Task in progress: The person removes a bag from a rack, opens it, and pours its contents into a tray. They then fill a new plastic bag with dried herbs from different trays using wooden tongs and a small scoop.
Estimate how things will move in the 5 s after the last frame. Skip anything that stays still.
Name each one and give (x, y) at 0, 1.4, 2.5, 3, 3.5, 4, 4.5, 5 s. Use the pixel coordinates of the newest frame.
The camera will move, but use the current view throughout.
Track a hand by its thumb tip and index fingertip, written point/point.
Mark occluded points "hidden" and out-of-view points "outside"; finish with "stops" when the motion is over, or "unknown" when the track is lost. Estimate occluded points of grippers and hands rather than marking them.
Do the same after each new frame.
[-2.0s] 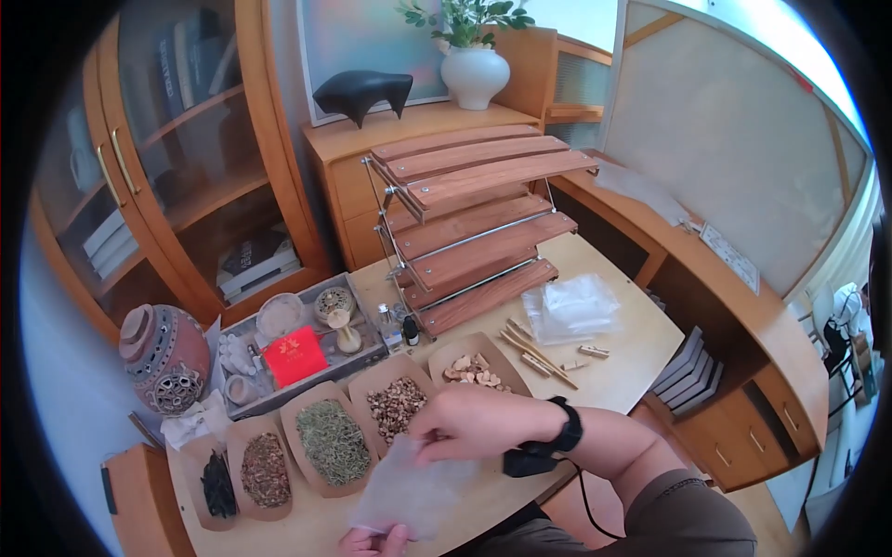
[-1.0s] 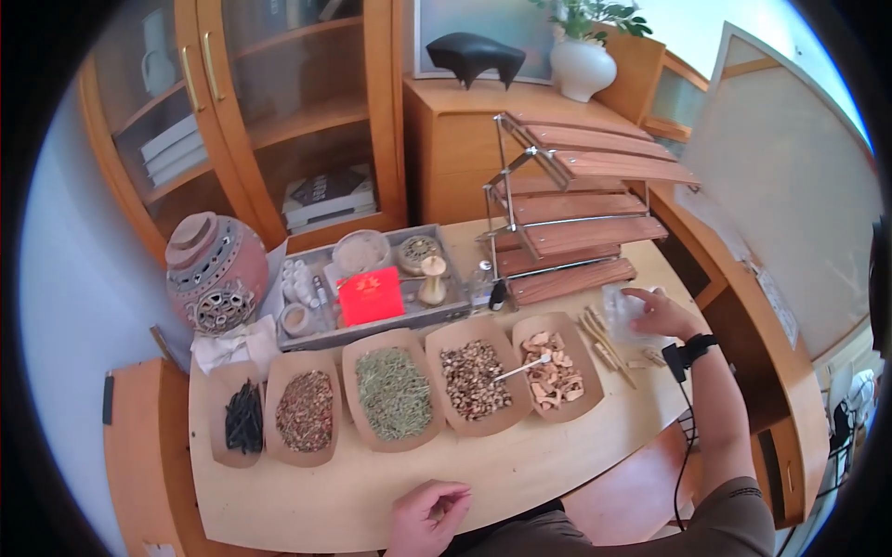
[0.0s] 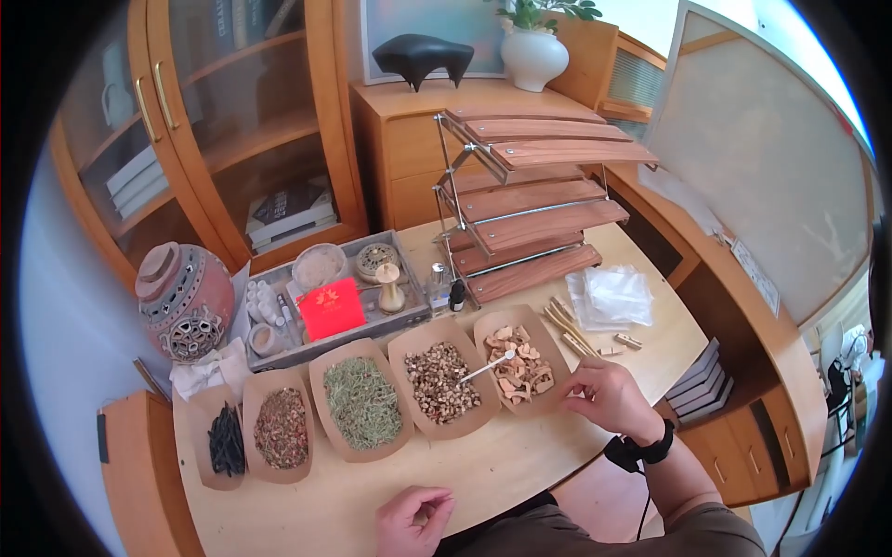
left hand: (448, 500)/(444, 492) (361, 476)/(347, 452) (351, 478)/(328, 462) (343, 474)/(325, 458) (309, 474)/(306, 455) (288, 495)/(277, 490) (394, 496)/(384, 482) (392, 499)/(384, 488)
right hand: (567, 409)/(564, 394) (522, 414)/(513, 394) (517, 415)/(509, 402) (492, 418)/(482, 392) (479, 424)/(470, 385) (533, 415)/(530, 373) (548, 400)/(554, 358) (553, 400)/(556, 358)

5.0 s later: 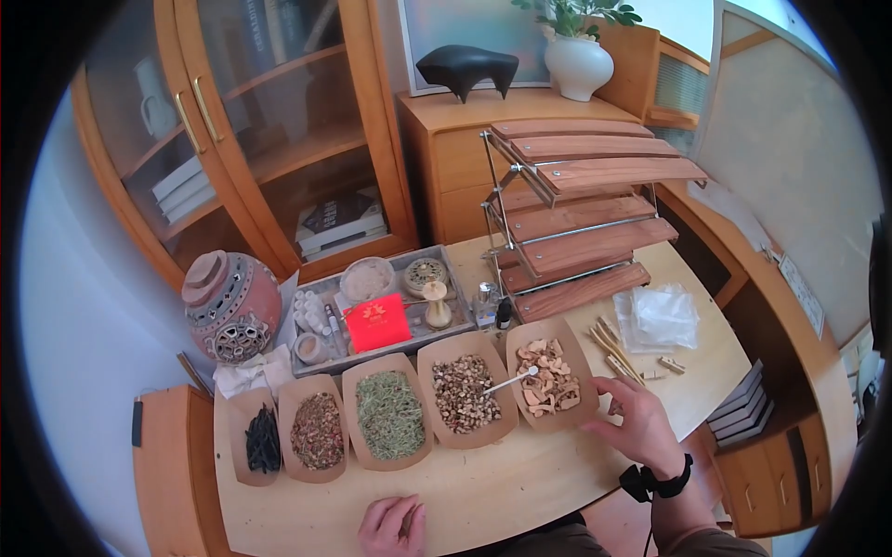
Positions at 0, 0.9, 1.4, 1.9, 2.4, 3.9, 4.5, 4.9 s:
left hand: (418, 509)/(412, 499) (414, 509)/(402, 535) (412, 510)/(402, 536) (421, 517)/(405, 540) (422, 518)/(404, 540) (418, 515)/(409, 529) (467, 465)/(462, 462) (463, 468)/(460, 464)
right hand: (589, 425)/(596, 383) (675, 394)/(678, 382) (594, 447)/(592, 439) (518, 463)/(501, 440) (518, 467)/(514, 459) (584, 451)/(581, 449) (589, 459)/(591, 454) (594, 458)/(594, 454)

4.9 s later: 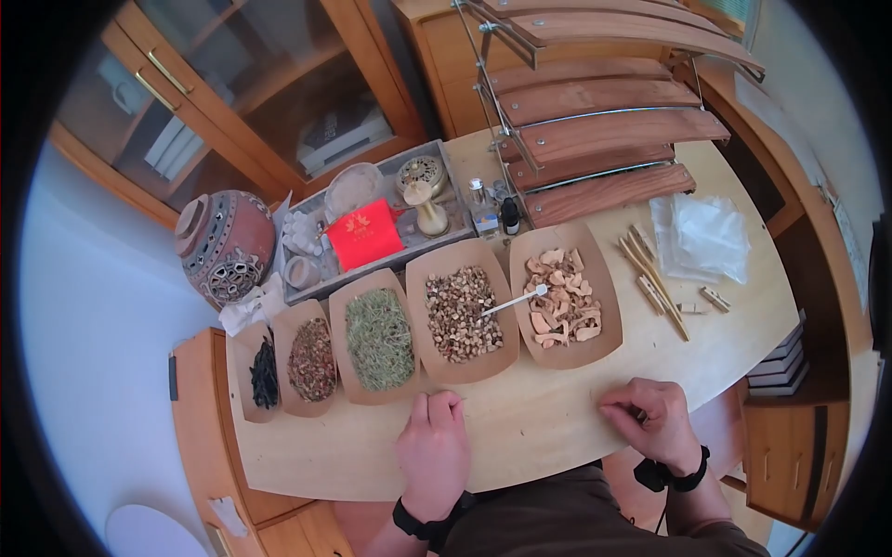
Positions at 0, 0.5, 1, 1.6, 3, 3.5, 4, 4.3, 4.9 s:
short brass cylinder: (715, 299) (715, 299) (715, 299) (715, 299) (700, 298) (694, 301) hidden hidden hidden
short brass tube: (651, 294) (651, 294) (651, 294) (651, 294) (651, 294) (651, 294) (645, 280) (629, 281) hidden
long golden tongs: (658, 290) (658, 290) (658, 290) (658, 290) (658, 290) (658, 290) (658, 290) (616, 270) (638, 338)
left hand: (456, 405)/(452, 401) (389, 403)/(383, 398) (361, 387)/(357, 384) (387, 386)/(380, 366) (424, 453)/(403, 478) stops
right hand: (608, 409)/(609, 405) (607, 409)/(607, 404) (609, 410)/(609, 405) (607, 412)/(607, 406) (707, 317)/(710, 299) (687, 313)/(691, 297) (653, 301)/(662, 287) (646, 307)/(646, 296) (662, 246)/(670, 235)

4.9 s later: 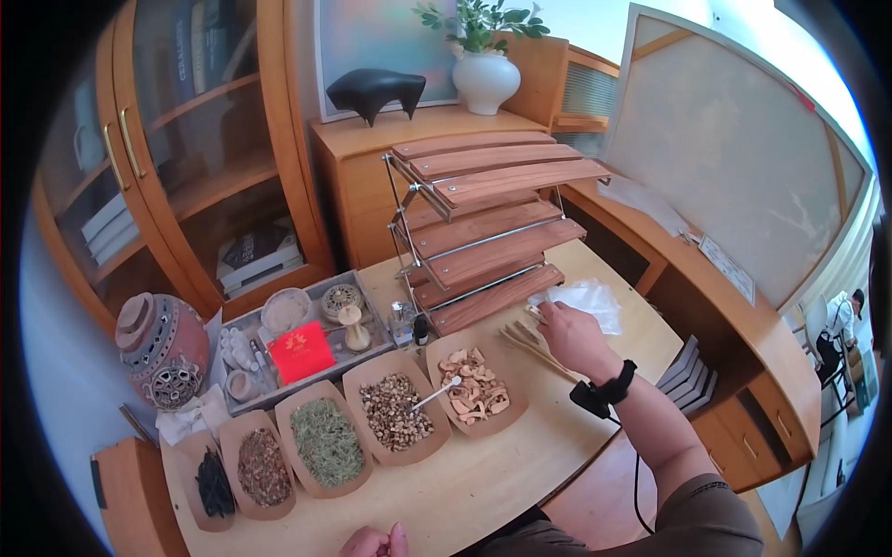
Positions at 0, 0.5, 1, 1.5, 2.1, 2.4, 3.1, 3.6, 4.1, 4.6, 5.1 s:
right hand: (543, 328)/(548, 318) (527, 331)/(533, 318) (535, 338)/(539, 318) (553, 335)/(552, 331) (515, 328)/(516, 320) (529, 336)/(533, 329) (522, 354)/(513, 321) (534, 330)/(525, 307) (576, 353)/(586, 312) (579, 339)/(593, 298) (613, 311)/(604, 290)

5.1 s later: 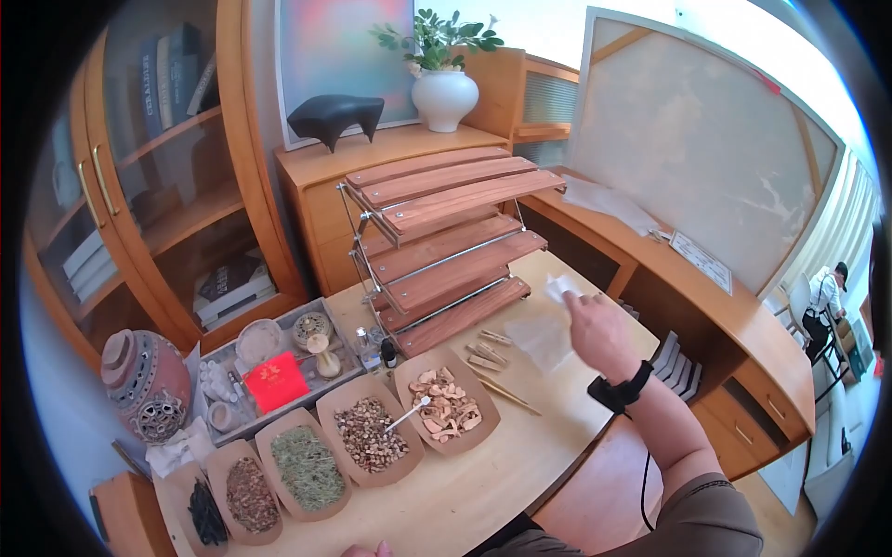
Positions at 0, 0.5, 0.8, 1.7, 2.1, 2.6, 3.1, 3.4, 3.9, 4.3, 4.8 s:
small long-handled metal scoop: (407, 415) (407, 415) (407, 415) (407, 415) (407, 415) (407, 415) (407, 415) (407, 415) (407, 416) (390, 414) (380, 427)
long golden tongs: (509, 395) (509, 395) (509, 395) (499, 384) (490, 378) (490, 378) (478, 371) (469, 369) hidden hidden hidden
left hand: (385, 544)/outside (382, 545)/outside (382, 544)/outside (382, 545)/outside (429, 545)/outside (503, 504)/(466, 517) (486, 508)/(452, 520) (488, 508)/(454, 520) (488, 509)/(458, 521) stops
right hand: (579, 319)/(569, 299) (544, 361)/(548, 330) (547, 348)/(553, 315) (523, 402)/(529, 388) (491, 442)/(491, 409) (499, 423)/(501, 394) (488, 393)/(483, 368) (489, 398)/(483, 382) (437, 409)/(429, 385) (399, 413)/(393, 400) (395, 409)/(391, 402)

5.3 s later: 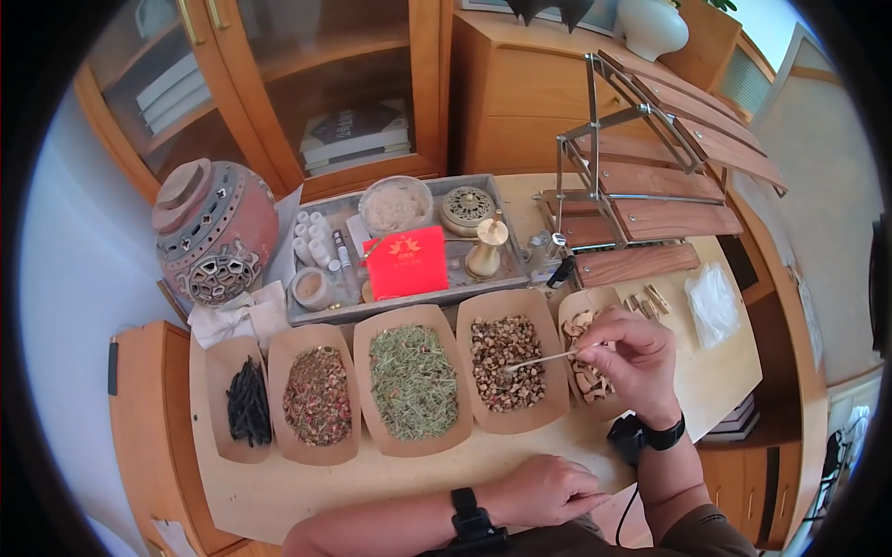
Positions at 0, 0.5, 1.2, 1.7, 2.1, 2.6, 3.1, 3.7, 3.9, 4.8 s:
single clear plastic bag: hidden hidden hidden hidden hidden hidden hidden hidden (725, 305) (705, 359)
small long-handled metal scoop: (541, 359) (548, 332) (536, 348) (530, 372) (549, 372) (549, 353) (543, 378) (542, 394) stops
left hand: (604, 498)/(571, 500) (606, 499)/(570, 499) (602, 498)/(573, 500) (602, 499)/(572, 500) (603, 499)/(570, 500) (600, 500)/(573, 500) (604, 495)/(575, 497) (614, 509)/(579, 504) (614, 506)/(578, 504) (597, 503)/(589, 488)
right hand: (581, 351)/(582, 342) (584, 331)/(584, 322) (574, 359)/(575, 349) (572, 382)/(574, 372) (586, 371)/(589, 363) (594, 353)/(597, 344) (577, 405)/(578, 395) (649, 406)/(648, 391) (713, 343)/(720, 329) (724, 411)/(728, 401)

